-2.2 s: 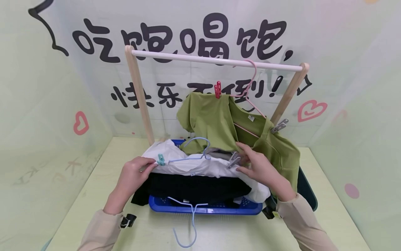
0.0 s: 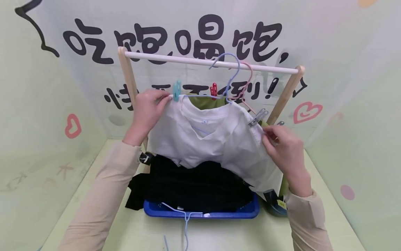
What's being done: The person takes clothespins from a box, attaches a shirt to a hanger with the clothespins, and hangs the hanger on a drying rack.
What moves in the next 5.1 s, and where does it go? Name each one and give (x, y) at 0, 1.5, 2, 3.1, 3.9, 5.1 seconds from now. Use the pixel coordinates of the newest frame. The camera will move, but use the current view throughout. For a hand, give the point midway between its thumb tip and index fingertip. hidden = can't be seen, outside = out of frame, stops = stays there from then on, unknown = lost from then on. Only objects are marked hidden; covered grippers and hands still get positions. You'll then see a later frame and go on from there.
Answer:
left hand: (166, 96) (164, 98) (168, 100) (158, 140) (144, 191) (139, 192)
right hand: (258, 132) (249, 127) (248, 128) (280, 149) (295, 179) (278, 190)

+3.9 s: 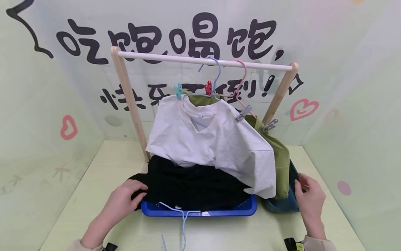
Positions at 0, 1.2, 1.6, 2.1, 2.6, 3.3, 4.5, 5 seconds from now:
turquoise clothespin: hidden hidden hidden (289, 184) (294, 184) (266, 187) (183, 194) (158, 185)
left hand: (141, 191) (137, 192) (138, 190) (136, 185) (136, 182) stops
right hand: (292, 177) (275, 188) (274, 188) (282, 184) (287, 184) (259, 187) (179, 192) (154, 185)

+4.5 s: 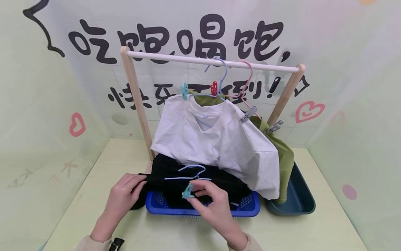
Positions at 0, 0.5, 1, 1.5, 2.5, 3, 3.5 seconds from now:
turquoise clothespin: (187, 192) (163, 183) (154, 178) (153, 178) (155, 174) stops
right hand: (184, 190) (159, 183) (149, 178) (147, 177) (192, 183) (215, 185) (244, 189)

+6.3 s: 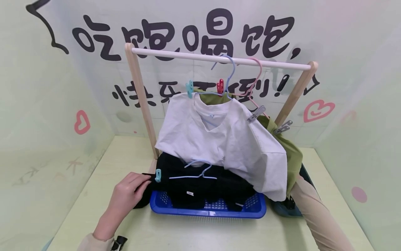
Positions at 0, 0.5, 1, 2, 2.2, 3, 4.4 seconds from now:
red clothespin: hidden hidden (296, 191) (264, 199) (250, 194) (231, 178) (232, 175)

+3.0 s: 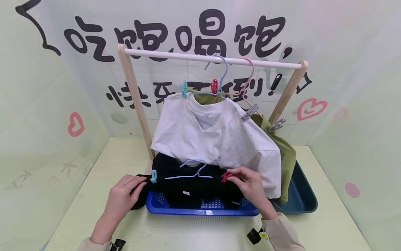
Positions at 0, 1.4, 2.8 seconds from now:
black T-shirt on blue hanger: (195, 186) (194, 185) (207, 147)
turquoise clothespin: (154, 176) (150, 169) (170, 84)
red clothespin: (226, 176) (227, 174) (253, 100)
left hand: (141, 181) (138, 175) (161, 89)
right hand: (223, 176) (229, 180) (258, 113)

